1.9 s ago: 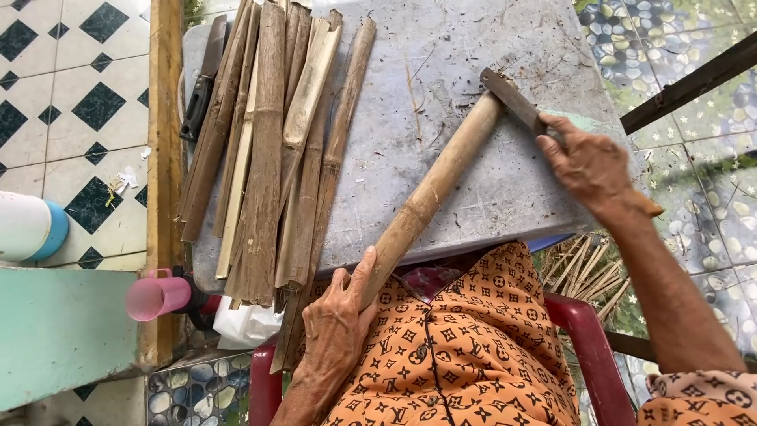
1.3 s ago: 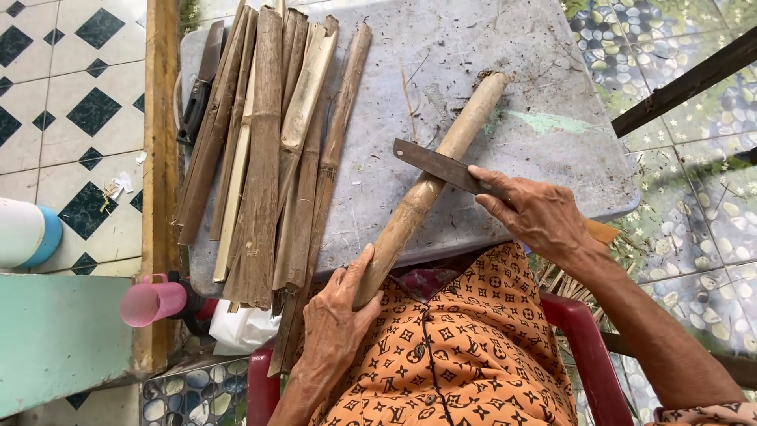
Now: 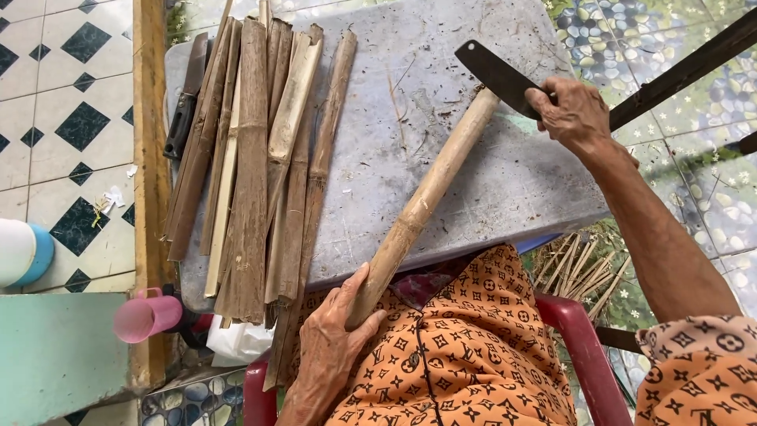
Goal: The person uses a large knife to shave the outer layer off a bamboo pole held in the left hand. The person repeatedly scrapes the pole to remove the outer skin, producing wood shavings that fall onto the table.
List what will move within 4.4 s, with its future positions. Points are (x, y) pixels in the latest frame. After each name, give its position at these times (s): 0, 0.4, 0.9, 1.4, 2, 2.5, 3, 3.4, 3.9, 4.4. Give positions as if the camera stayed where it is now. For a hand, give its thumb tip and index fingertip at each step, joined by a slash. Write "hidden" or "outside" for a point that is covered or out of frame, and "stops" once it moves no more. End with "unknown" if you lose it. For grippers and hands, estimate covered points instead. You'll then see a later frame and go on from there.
bamboo pole: (422, 206) (423, 206) (425, 205) (425, 205) (428, 198) (425, 206) (432, 195) stops
large square-tipped knife with wooden handle: (541, 105) (535, 101) (532, 94) (532, 98) (473, 150) (525, 125) (520, 121) (494, 154) (463, 186) (492, 173)
left hand: (383, 313)/(362, 266) (381, 314)/(364, 267) (384, 313)/(368, 267) (385, 311)/(369, 266) (384, 305)/(370, 260) (384, 305)/(370, 260) (388, 300)/(372, 257) stops
right hand: (528, 91)/(538, 103) (527, 85)/(529, 104) (525, 82)/(524, 85) (523, 85)/(524, 101) (472, 149)/(469, 155) (519, 109)/(520, 126) (510, 109)/(514, 124) (494, 151)/(494, 154) (465, 190)/(463, 195) (493, 168)/(493, 177)

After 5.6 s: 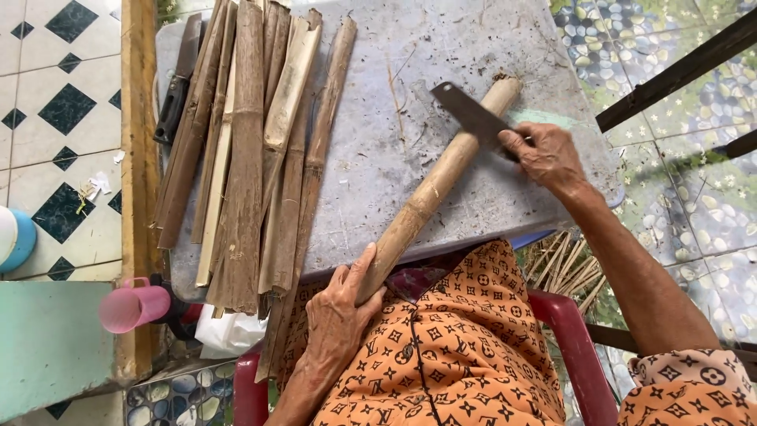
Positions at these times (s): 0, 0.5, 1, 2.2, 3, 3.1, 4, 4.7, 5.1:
large square-tipped knife with wooden handle: (510, 141) (518, 135) (479, 167) (543, 137) (524, 127) (523, 126) (524, 128) (530, 133) (532, 139)
right hand: (506, 136)/(506, 142) (510, 126)/(520, 145) (477, 167)/(476, 171) (524, 116)/(527, 97) (503, 134)/(520, 107) (503, 134)/(520, 107) (503, 134)/(519, 106) (520, 146)/(532, 112) (534, 157)/(536, 128)

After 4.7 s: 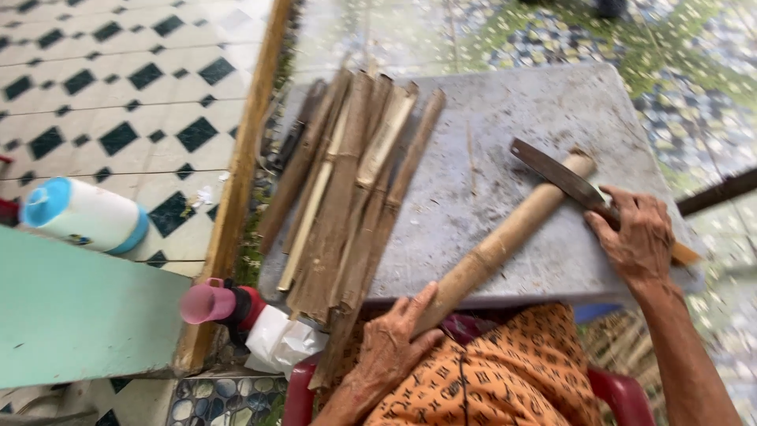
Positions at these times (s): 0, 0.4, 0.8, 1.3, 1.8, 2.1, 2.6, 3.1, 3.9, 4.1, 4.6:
bamboo pole: (500, 243) (500, 245) (509, 242) (517, 244) (523, 248) (520, 246) (523, 244) (518, 242) (511, 241) stops
large square-tipped knife with wooden handle: (602, 206) (604, 211) (614, 213) (609, 199) (641, 198) (646, 194) (649, 195) (654, 189) (602, 210) (573, 227) (624, 201)
left hand: (442, 333)/(433, 282) (441, 328)/(434, 282) (441, 325)/(435, 284) (441, 323)/(440, 287) (414, 309)/(445, 290) (424, 310)/(445, 286) (421, 311)/(445, 288) (438, 321)/(437, 280) (439, 317)/(437, 279) (440, 317)/(439, 279) (440, 323)/(435, 282)
right hand: (591, 216)/(606, 187) (605, 229)/(608, 202) (617, 230)/(620, 204) (613, 216)/(613, 193) (635, 212)/(639, 201) (640, 203)/(648, 187) (639, 202)/(647, 183) (652, 183)/(659, 153) (601, 215)/(603, 183) (581, 236)/(578, 205) (616, 206)/(619, 175)

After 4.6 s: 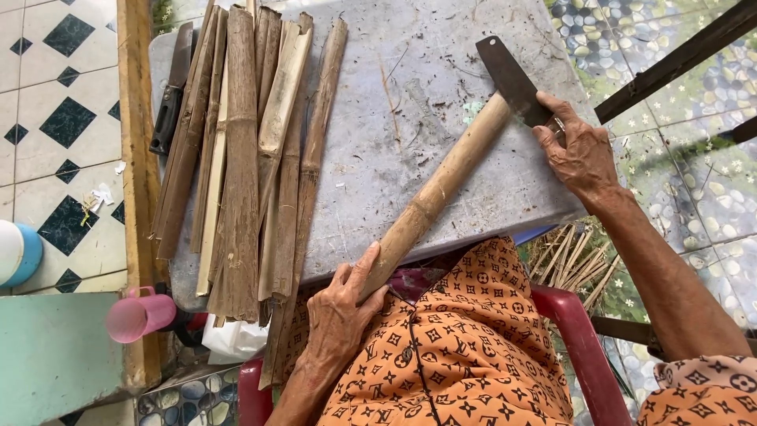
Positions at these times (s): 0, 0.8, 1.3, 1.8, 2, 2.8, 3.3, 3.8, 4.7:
large square-tipped knife with wooden handle: (545, 121) (535, 150) (552, 105) (551, 114) (544, 115) (541, 125) (499, 168) (548, 118) (558, 121)
right hand: (538, 128)/(538, 93) (533, 156)/(529, 144) (547, 100)/(548, 104) (538, 100)/(545, 111) (534, 108)/(539, 117) (530, 115)/(533, 129) (492, 166)/(495, 175) (537, 108)/(550, 131) (545, 110)/(549, 126)

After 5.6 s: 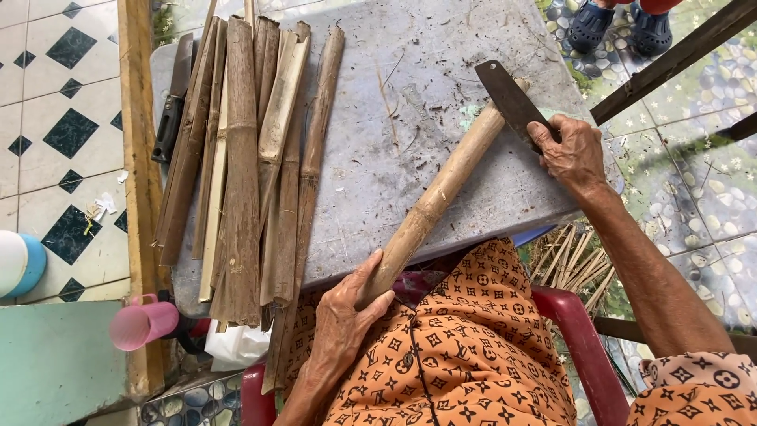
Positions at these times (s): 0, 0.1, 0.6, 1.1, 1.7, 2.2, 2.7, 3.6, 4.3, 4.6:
large square-tipped knife with wooden handle: (543, 135) (543, 137) (509, 177) (537, 137) (514, 158) (484, 208) (515, 172) (492, 195) (552, 101) (546, 97)
left hand: (391, 296)/(377, 251) (391, 296)/(377, 251) (390, 295)/(378, 251) (390, 295)/(377, 252) (392, 294)/(377, 250) (393, 295)/(381, 252) (392, 295)/(377, 251) (391, 301)/(374, 251) (388, 300)/(369, 268) (388, 302)/(369, 271)
right hand: (530, 123)/(542, 144) (529, 125)/(543, 148) (504, 178)/(506, 187) (530, 129)/(535, 138) (504, 152)/(520, 168) (472, 203)/(483, 218) (507, 165)/(513, 177) (483, 189)/(490, 194) (530, 86)/(550, 90) (528, 83)/(548, 87)

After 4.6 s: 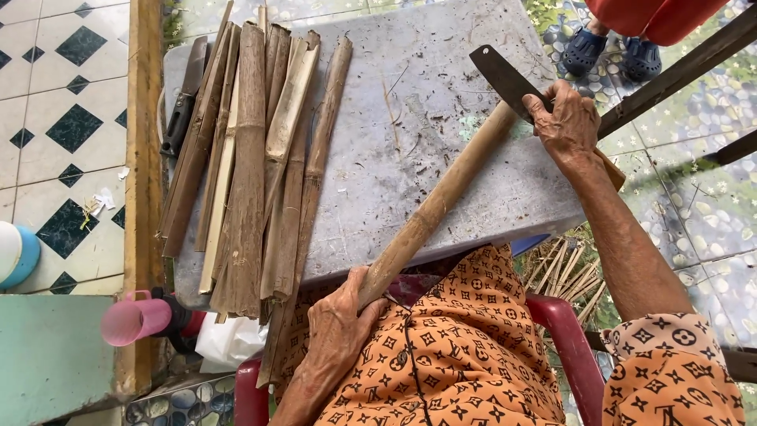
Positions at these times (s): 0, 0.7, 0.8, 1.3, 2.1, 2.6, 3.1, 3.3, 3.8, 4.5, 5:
bamboo pole: (439, 201) (439, 205) (439, 204) (446, 198) (450, 197) (451, 195) (454, 194) (453, 195) stops
large square-tipped knife with wooden handle: (542, 111) (535, 109) (537, 112) (513, 134) (530, 127) (488, 161) (495, 173) (466, 200) (476, 200) (472, 210) (527, 152)
right hand: (525, 98)/(543, 102) (520, 94)/(529, 109) (521, 96)/(537, 120) (500, 127)/(505, 132) (517, 117)/(525, 121) (482, 159)/(482, 163) (480, 165)/(496, 182) (460, 202)/(459, 206) (461, 195)/(478, 211) (460, 209)/(470, 220) (512, 141)/(523, 158)

